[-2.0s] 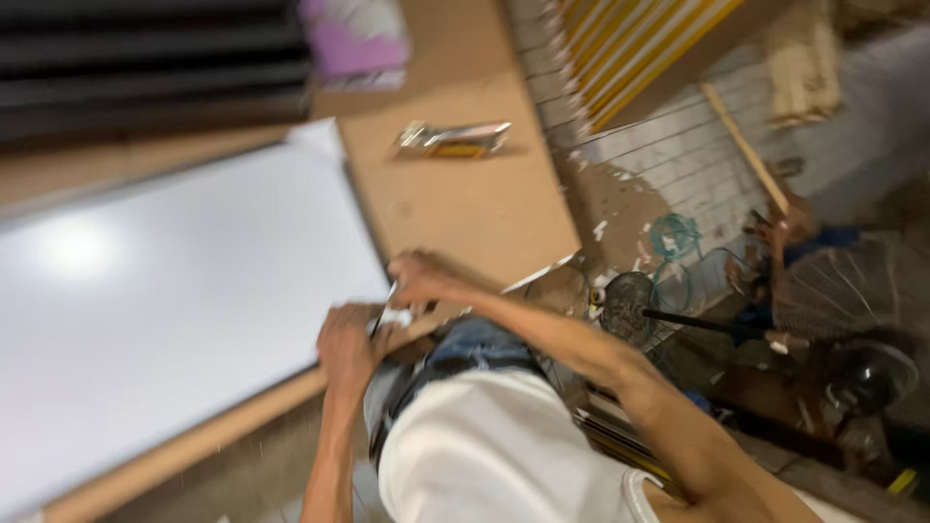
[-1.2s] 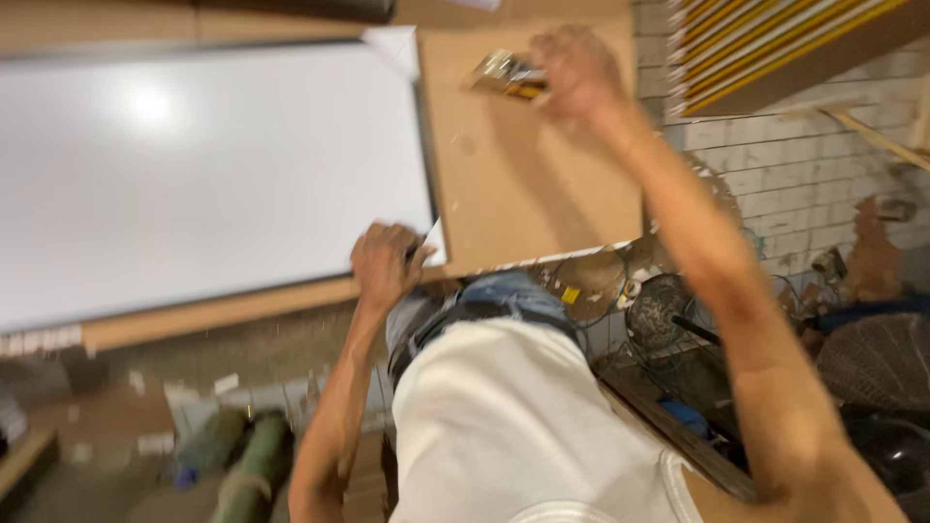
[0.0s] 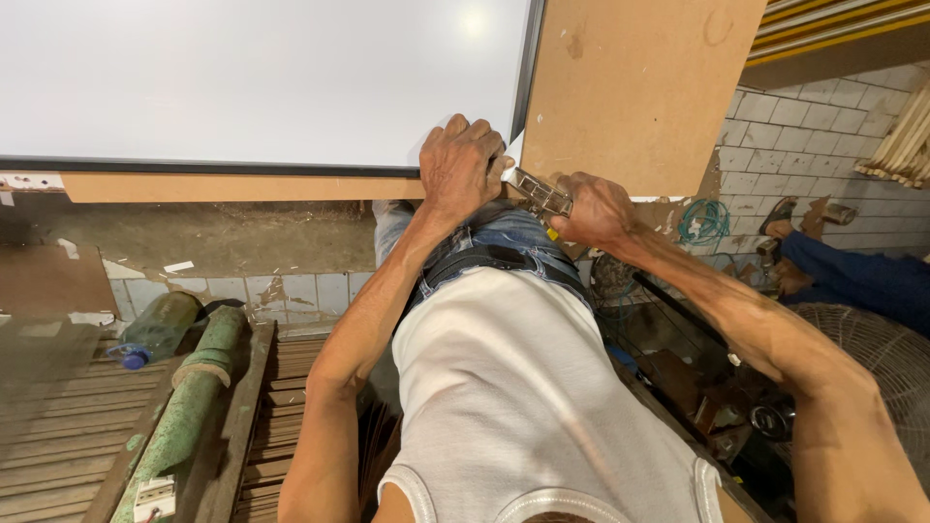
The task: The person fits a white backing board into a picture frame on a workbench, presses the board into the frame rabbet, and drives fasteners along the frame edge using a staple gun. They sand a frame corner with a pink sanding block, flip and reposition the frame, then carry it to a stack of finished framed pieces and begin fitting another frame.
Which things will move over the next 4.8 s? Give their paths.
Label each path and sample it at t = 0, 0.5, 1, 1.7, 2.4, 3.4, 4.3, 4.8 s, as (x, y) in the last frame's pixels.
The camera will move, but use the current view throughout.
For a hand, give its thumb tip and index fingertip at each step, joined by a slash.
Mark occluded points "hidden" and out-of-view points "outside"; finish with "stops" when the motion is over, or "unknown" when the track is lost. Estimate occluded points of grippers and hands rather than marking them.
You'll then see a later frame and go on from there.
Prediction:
black picture frame with white backing: (262, 81) (234, 65) outside outside (31, 29) outside outside outside
metal staple gun with yellow grip: (541, 193) (604, 128) (616, 114) stops
folded white paper corner protector: (513, 154) (505, 146) (484, 140) (466, 143) (482, 219) hidden hidden hidden
left hand: (510, 161)/(495, 158) (505, 151)/(489, 140) (471, 168)/(489, 157) outside outside outside outside outside
right hand: (564, 218)/(560, 181) (595, 162)/(615, 152) (607, 61)/outside (479, 196)/(478, 168) (483, 166)/(492, 162) outside outside outside

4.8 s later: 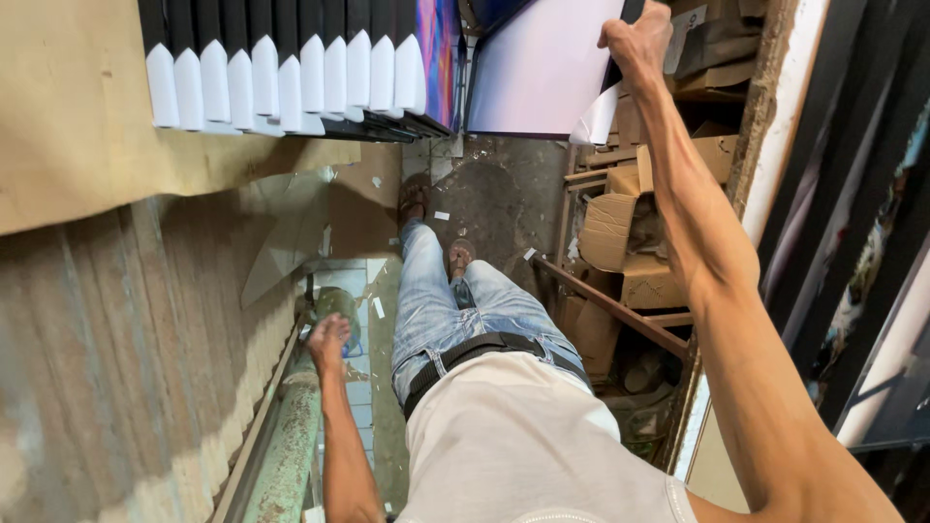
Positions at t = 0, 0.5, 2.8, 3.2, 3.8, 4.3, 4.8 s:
black picture frame with white backing: (541, 70) (479, 44) hidden hidden hidden hidden hidden
black picture frame with floral print and white backing: hidden hidden (738, 472) outside outside outside outside
left hand: (337, 296)/(341, 293) (369, 260)/(376, 260) unknown
right hand: (594, 17)/(607, 18) outside outside outside outside outside outside

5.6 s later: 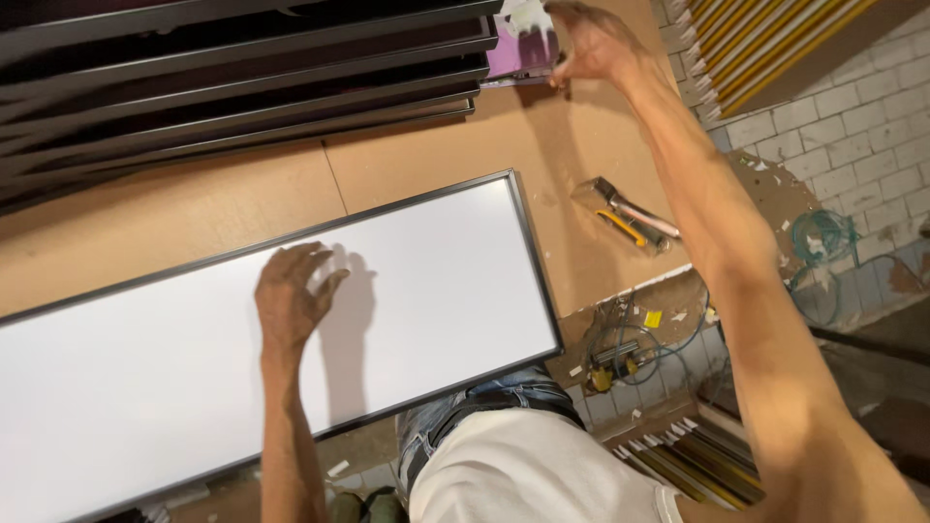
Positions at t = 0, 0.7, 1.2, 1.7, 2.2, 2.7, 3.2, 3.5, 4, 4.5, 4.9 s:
metal staple gun with yellow grip: (628, 216) (628, 216) (625, 213) (623, 210) (651, 179) (669, 192) stops
pink and white paper corner protector: hidden (519, 42) (522, 217) (498, 183) (534, 150) (524, 157) (508, 184) stops
left hand: (342, 273)/(325, 255) (409, 288)/(400, 279) (476, 226)/(474, 222) (461, 177)/(466, 179) (499, 139)/(500, 149) (495, 141)/(493, 138) (482, 176)/(478, 172) (484, 177)/(478, 178) (480, 172)/(477, 175) (481, 173)/(479, 173) (492, 181)/(489, 177)
right hand: (550, 83)/(538, 4) (541, 76)/(535, 11) (557, 240)/(555, 200) (633, 236)/(644, 193) (655, 203)/(676, 168) (551, 170)/(552, 159) (534, 202)/(528, 200) (531, 198)/(530, 198) (529, 200)/(534, 209) (528, 194)/(528, 206) (523, 200)/(528, 215)

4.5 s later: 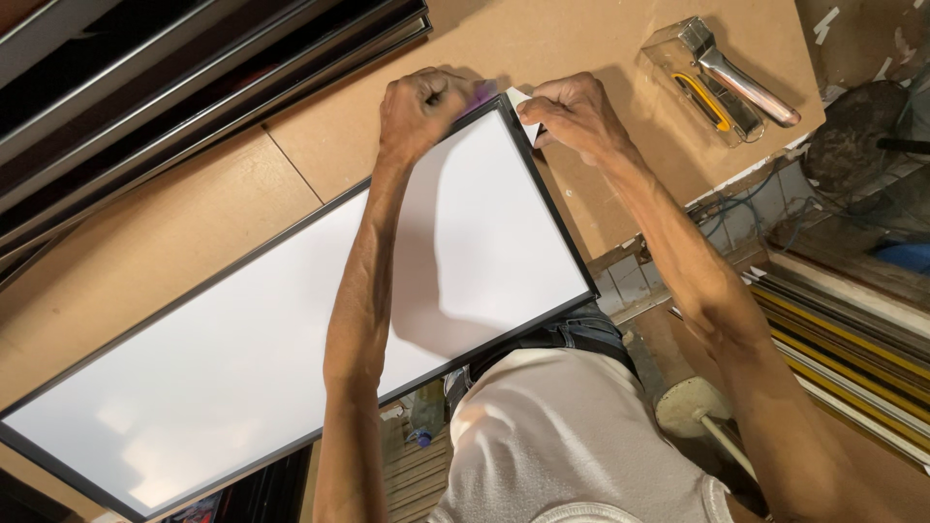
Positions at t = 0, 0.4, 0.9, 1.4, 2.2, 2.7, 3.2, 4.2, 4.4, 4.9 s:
metal staple gun with yellow grip: (716, 83) (716, 83) (716, 83) (716, 83) (715, 59) (589, 24) (550, 45) (556, 37) (607, 14) outside
pink and white paper corner protector: (506, 100) (497, 94) (490, 109) (488, 114) (481, 112) (469, 114) (463, 121) (463, 123) (470, 120) (453, 140)
left hand: (464, 94)/(464, 90) (479, 104)/(475, 98) (482, 123)/(488, 84) (556, 146)/(491, 94) (519, 125)/(485, 104) (518, 116)/(489, 98) (519, 117)/(493, 99) (521, 119)/(494, 98) (525, 113)/(492, 94) (549, 322)/(524, 306)
right hand: (528, 108)/(529, 124) (523, 116)/(532, 134) (516, 134)/(523, 136) (525, 109)/(507, 73) (714, 94)/(735, 79) (661, 17)/outside (613, 11)/outside (602, 24)/outside (647, 40)/outside outside

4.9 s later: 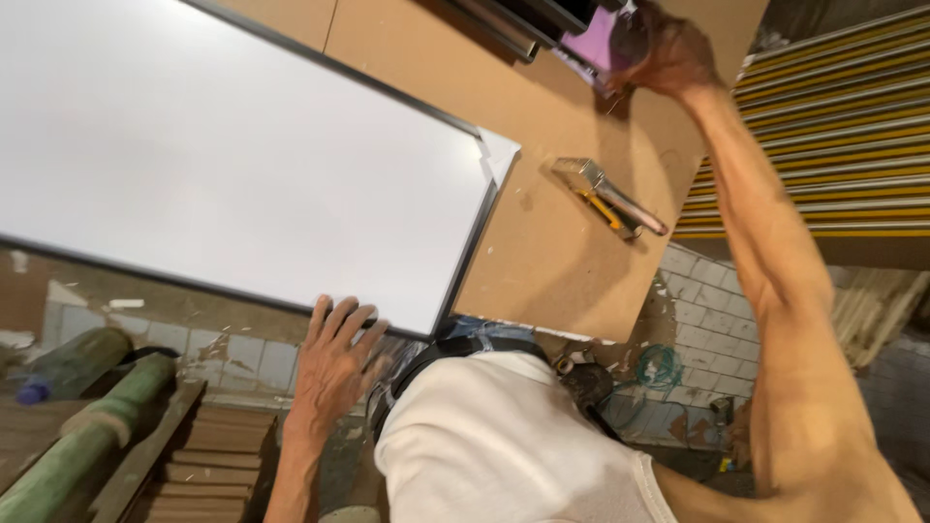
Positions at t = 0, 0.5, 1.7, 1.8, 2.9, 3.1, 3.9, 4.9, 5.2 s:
black picture frame with floral print and white backing: (232, 160) (187, 152) (274, 227) (285, 232) (379, 301) stops
pink and white paper corner protector: (599, 41) (622, 34) (565, 317) (565, 315) (465, 292) stops
left hand: (386, 352)/(378, 323) (366, 309)/(375, 299) (411, 288)/(407, 282) (410, 286)/(408, 278) (432, 324)/(435, 309) (425, 318)/(430, 303) (419, 316)/(423, 301) (419, 315)/(426, 302) (426, 315)/(432, 306)
right hand: (604, 91)/(629, 1) (627, 77)/(666, 36) (588, 308)/(599, 279) (587, 303)/(595, 276) (491, 288)/(488, 280) (487, 284)/(485, 273) (479, 286)/(480, 279) (483, 288)/(481, 274) (488, 294)/(480, 267)

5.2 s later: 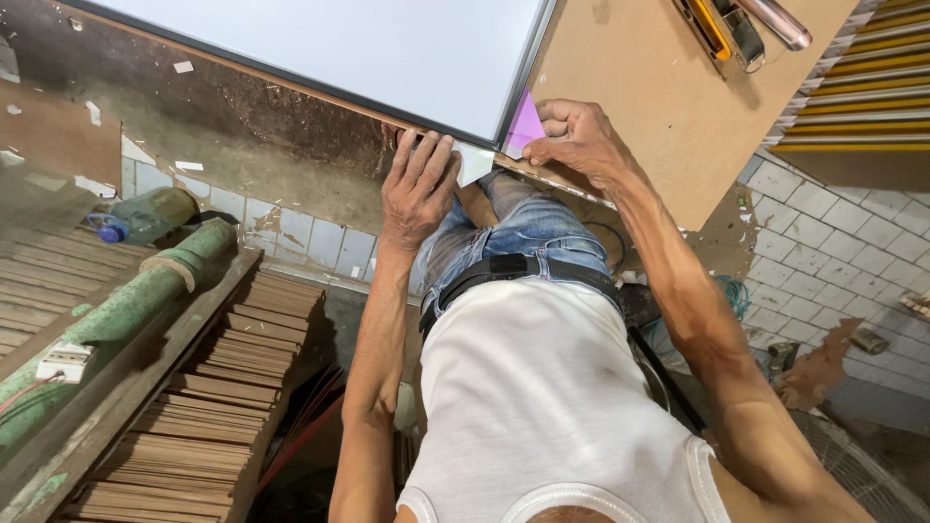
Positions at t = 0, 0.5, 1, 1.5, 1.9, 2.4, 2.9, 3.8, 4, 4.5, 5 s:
black picture frame with floral print and white backing: (349, 52) (349, 52) (349, 52) (349, 52) (349, 52) (349, 52) (349, 52) (349, 52) (349, 52) (349, 52) outside
metal staple gun with yellow grip: (735, 28) (735, 28) (735, 28) (735, 28) (735, 28) (735, 28) (703, 9) (561, 204) (560, 201) (623, 156) (658, 115)
pink and white paper corner protector: (500, 145) (504, 149) (496, 143) (502, 138) (502, 145) (496, 140) (497, 133) (519, 145) (521, 144) (512, 142) (489, 128)
left hand: (453, 166)/(460, 154) (459, 172)/(464, 154) (462, 177)/(468, 157) (477, 153)/(486, 144) (491, 152)/(492, 126) (486, 149)/(483, 131) (493, 135)/(477, 124) (516, 147)/(504, 142) (517, 150)/(505, 146) (509, 145)/(498, 139) (367, 55)/(354, 53)
right hand: (530, 148)/(525, 117) (545, 150)/(525, 120) (514, 132)/(528, 124) (499, 129)/(520, 109) (509, 131)/(521, 122) (500, 137)/(516, 125) (697, 60)/(731, 28) (568, 247)/(581, 216) (566, 239)/(576, 196) (612, 190)/(641, 190) outside

